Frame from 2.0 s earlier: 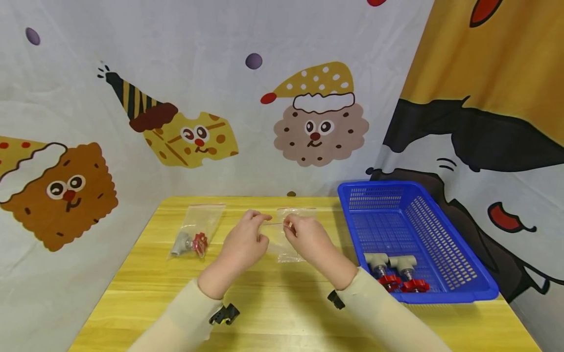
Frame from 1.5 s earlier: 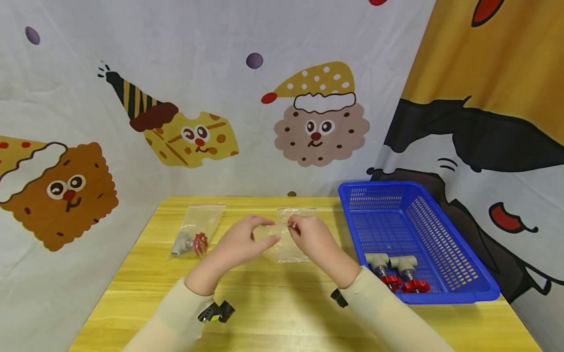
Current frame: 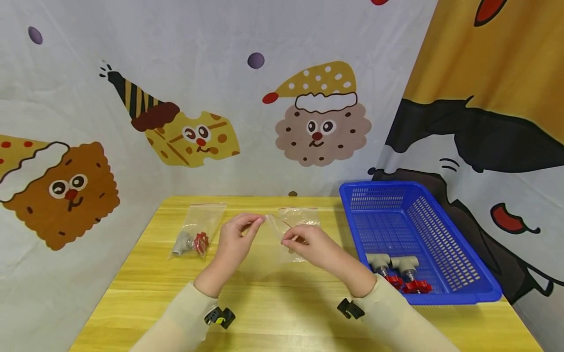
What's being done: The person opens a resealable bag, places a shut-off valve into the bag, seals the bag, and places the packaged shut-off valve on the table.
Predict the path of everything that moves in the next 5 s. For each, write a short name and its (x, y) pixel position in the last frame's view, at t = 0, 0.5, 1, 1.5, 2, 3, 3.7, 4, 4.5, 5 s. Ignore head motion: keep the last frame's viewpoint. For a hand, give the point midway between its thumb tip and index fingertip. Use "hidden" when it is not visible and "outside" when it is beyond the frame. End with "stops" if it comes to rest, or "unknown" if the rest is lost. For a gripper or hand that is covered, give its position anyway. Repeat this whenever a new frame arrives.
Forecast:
gray shut-off valve with red handwheel: (383, 270) (383, 270) (383, 270) (383, 270) (383, 270) (379, 268) (381, 267) (381, 266) (382, 256) (388, 230)
right hand: (283, 245) (282, 255) (299, 227) (370, 224) (394, 258) (387, 268) (383, 261) (383, 264) (385, 256) (396, 227)

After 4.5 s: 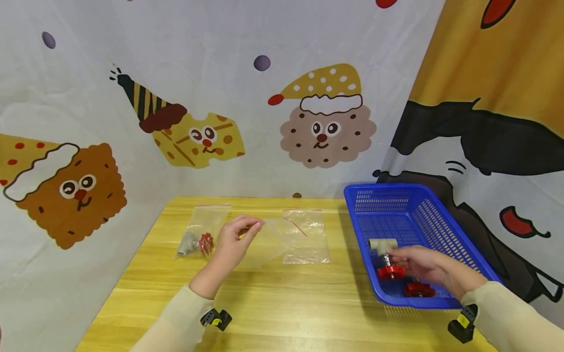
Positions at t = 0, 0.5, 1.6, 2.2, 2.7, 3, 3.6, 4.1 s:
gray shut-off valve with red handwheel: (387, 258) (394, 232) (338, 220) (323, 221) (312, 214) (304, 217) (293, 235) (292, 235)
right hand: (390, 258) (401, 229) (347, 219) (335, 221) (324, 215) (316, 223) (300, 233) (299, 232)

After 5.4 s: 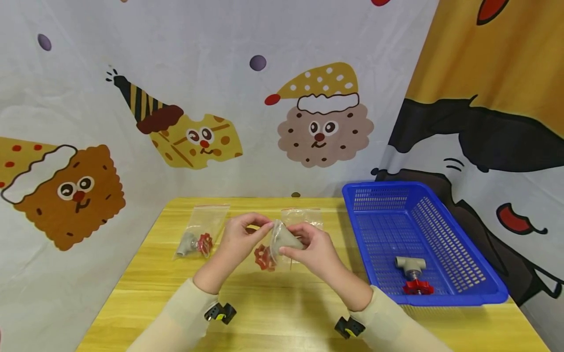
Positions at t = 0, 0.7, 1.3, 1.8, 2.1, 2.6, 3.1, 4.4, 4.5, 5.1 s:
right hand: (283, 241) (280, 240) (281, 240) (283, 238) (288, 236) (290, 234) (296, 237) (297, 237) (299, 239) (302, 239)

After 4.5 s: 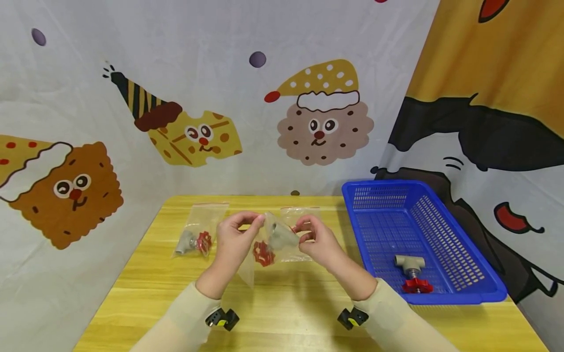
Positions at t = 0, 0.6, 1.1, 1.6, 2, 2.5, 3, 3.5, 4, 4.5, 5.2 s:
clear resealable plastic bag: (266, 246) (269, 245) (277, 241) (276, 241) (275, 243) (276, 245) (277, 247) (275, 250) (276, 252) (273, 251) (272, 248)
gray shut-off valve with red handwheel: (275, 242) (279, 241) (278, 250) (275, 247) (270, 254) (272, 255) (274, 256) (272, 259) (273, 261) (269, 260) (269, 256)
left hand: (265, 218) (264, 219) (259, 217) (261, 216) (266, 218) (273, 221) (274, 224) (273, 227) (273, 228) (276, 227) (271, 224)
right hand: (299, 238) (301, 238) (307, 224) (309, 225) (303, 221) (276, 222) (275, 225) (274, 227) (275, 228) (276, 229) (284, 234)

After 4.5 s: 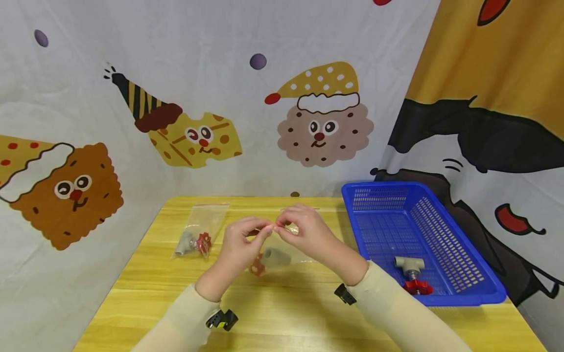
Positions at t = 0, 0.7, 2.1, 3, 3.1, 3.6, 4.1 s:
clear resealable plastic bag: (273, 252) (272, 249) (272, 245) (271, 245) (271, 245) (267, 245) (263, 244)
gray shut-off valve with red handwheel: (269, 261) (269, 257) (266, 254) (265, 253) (265, 253) (260, 253) (257, 251)
left hand: (276, 228) (271, 225) (260, 218) (256, 216) (256, 217) (257, 218) (253, 218)
right hand: (276, 230) (284, 235) (301, 245) (310, 248) (311, 248) (326, 246) (393, 226)

